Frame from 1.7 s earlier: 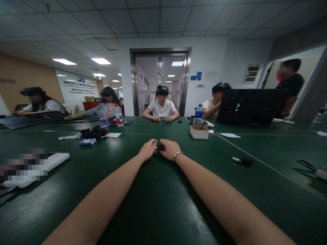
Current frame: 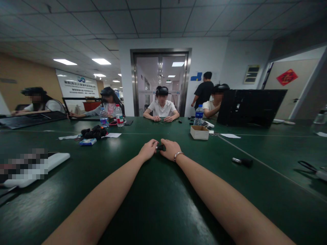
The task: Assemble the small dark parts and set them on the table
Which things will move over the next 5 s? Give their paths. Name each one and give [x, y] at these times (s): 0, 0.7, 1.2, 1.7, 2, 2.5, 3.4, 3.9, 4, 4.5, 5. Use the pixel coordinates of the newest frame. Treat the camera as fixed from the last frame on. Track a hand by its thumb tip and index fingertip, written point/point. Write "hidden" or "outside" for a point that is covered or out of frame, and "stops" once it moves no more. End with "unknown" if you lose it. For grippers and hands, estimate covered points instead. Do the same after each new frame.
small black oval part: [161, 147] [161, 148] [162, 144] [153, 146] [142, 144] hidden hidden hidden [73, 162] stops
small black part with silver end: [243, 162] [243, 162] [243, 162] [243, 162] [243, 162] [243, 162] hidden hidden hidden [166, 145] [163, 148]
left hand: [157, 143]/[159, 144] [156, 142]/[158, 145] [155, 138]/[158, 140] [148, 137]/[151, 139] [141, 137]/[144, 144] [92, 152]/[88, 157] [86, 155]/[82, 158] unknown
right hand: [161, 151]/[161, 145] [161, 151]/[161, 146] [160, 147]/[163, 146] [153, 150]/[154, 147] [168, 144]/[167, 141] [227, 150]/[229, 148] [207, 155]/[215, 160] [177, 151]/[182, 155] [171, 148]/[175, 152] [167, 141]/[166, 147] [167, 149]/[168, 147]

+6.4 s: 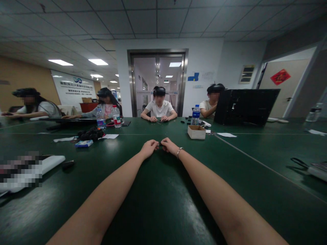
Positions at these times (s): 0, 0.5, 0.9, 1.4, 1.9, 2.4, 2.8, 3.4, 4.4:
left hand: [158, 143]/[159, 145] [159, 142]/[157, 144] [159, 141]/[159, 144] [160, 145]/[158, 140] [159, 142]/[158, 141] [159, 144]/[157, 139] [159, 145]/[155, 137] [158, 144]/[159, 140] [157, 144]/[158, 140]

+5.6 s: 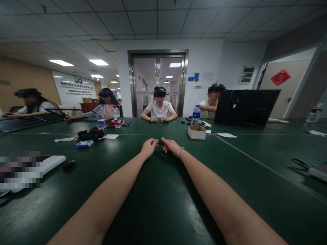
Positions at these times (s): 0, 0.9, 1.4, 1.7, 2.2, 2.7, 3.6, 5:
right hand: [162, 138]/[163, 146] [161, 144]/[162, 145] stops

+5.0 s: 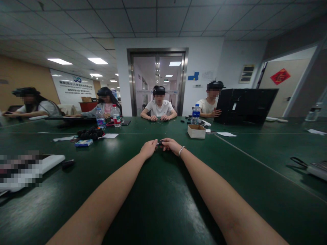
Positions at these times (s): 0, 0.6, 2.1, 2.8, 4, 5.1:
small black part with silver end: [160, 144] [161, 143] hidden hidden [242, 165] [240, 166]
left hand: [157, 139]/[157, 147] [159, 141]/[157, 146] [77, 163]/[78, 162] [151, 148]/[152, 147] [163, 150]/[163, 149] [161, 148]/[161, 137]
right hand: [162, 143]/[160, 142] [162, 143]/[160, 142] [218, 158]/[222, 161] [233, 151]/[233, 157] [239, 145]/[238, 149] [157, 144]/[161, 148]

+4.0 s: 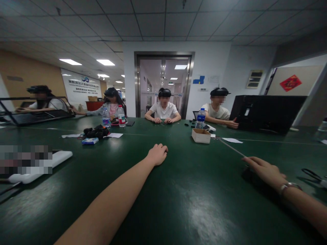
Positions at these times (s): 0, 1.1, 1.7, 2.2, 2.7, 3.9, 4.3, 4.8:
left hand: [167, 153]/[167, 152] [165, 150]/[166, 140] [162, 148]/[167, 139] [160, 148]/[161, 145] [161, 146]/[160, 142] [164, 148]/[164, 145] stops
right hand: [246, 153]/[245, 156] [161, 146]/[165, 150] [162, 145]/[163, 149] [165, 145]/[169, 145] [165, 148]/[165, 145] [167, 142]/[169, 144] stops

